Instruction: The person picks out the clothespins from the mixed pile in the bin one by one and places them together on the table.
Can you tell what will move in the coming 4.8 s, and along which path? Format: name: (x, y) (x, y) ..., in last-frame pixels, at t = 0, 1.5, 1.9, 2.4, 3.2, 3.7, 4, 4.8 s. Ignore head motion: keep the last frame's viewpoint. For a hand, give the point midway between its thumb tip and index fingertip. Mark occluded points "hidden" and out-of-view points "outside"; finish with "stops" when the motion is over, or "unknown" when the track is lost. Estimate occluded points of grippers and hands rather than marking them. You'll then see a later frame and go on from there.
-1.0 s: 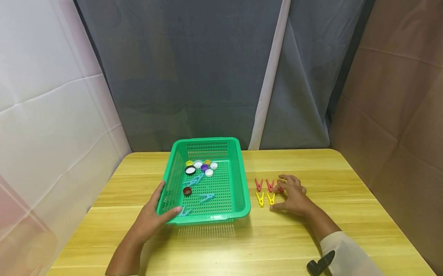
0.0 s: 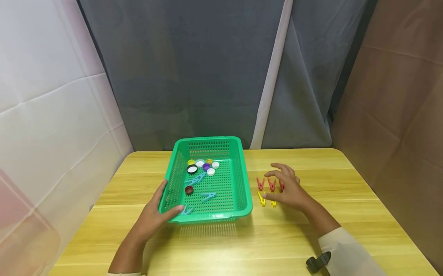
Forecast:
light blue clothespin: (208, 196) (208, 196) (208, 196) (207, 197) (208, 198) (208, 196) (209, 189) (213, 183)
right hand: (254, 185) (200, 184) (194, 196) (194, 203) (195, 204) (192, 200) (192, 191) (195, 183)

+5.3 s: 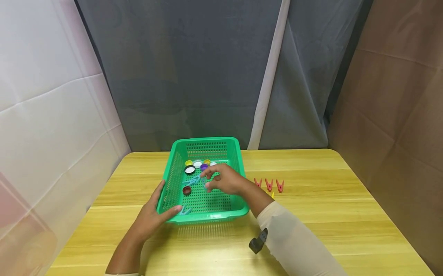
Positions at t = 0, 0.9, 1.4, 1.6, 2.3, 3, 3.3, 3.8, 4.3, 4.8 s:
light blue clothespin: (210, 182) (215, 184) (229, 181) (239, 184) (268, 187) (282, 193) (285, 193) (284, 196) stops
right hand: (194, 182) (203, 175) (218, 173) (228, 176) (259, 180) (275, 188) (279, 188) (277, 191) stops

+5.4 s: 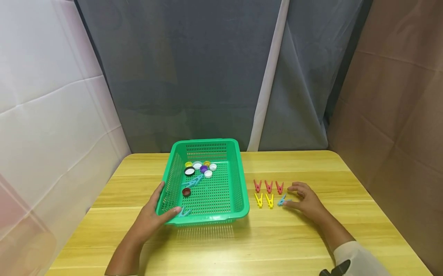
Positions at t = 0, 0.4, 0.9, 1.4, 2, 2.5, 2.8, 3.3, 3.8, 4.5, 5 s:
right hand: (274, 195) (272, 199) (271, 199) (272, 200) (269, 204) (269, 202) (271, 204) (271, 203) (271, 200) (267, 183) (238, 170)

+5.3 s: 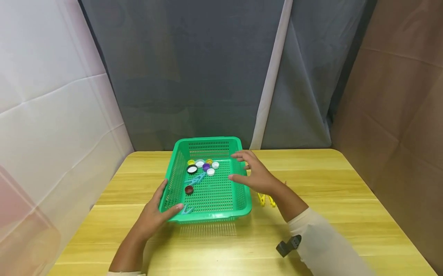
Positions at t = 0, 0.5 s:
right hand: (221, 166) (194, 173)

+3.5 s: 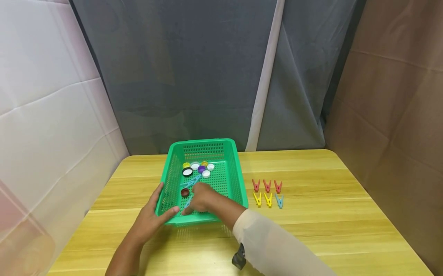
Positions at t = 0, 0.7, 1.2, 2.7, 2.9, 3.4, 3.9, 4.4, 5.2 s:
light blue clothespin: (188, 203) (200, 198) (210, 198) (250, 204) (257, 205) (266, 205) (262, 212) (261, 216) (260, 217)
right hand: (179, 201) (189, 197) (196, 200) (235, 204) (242, 205) (252, 205) (248, 211) (246, 216) (250, 217)

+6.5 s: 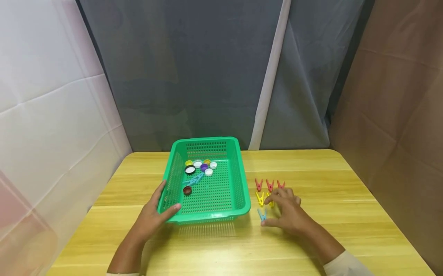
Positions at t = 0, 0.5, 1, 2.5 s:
right hand: (252, 212) (247, 198) (234, 183) (186, 156)

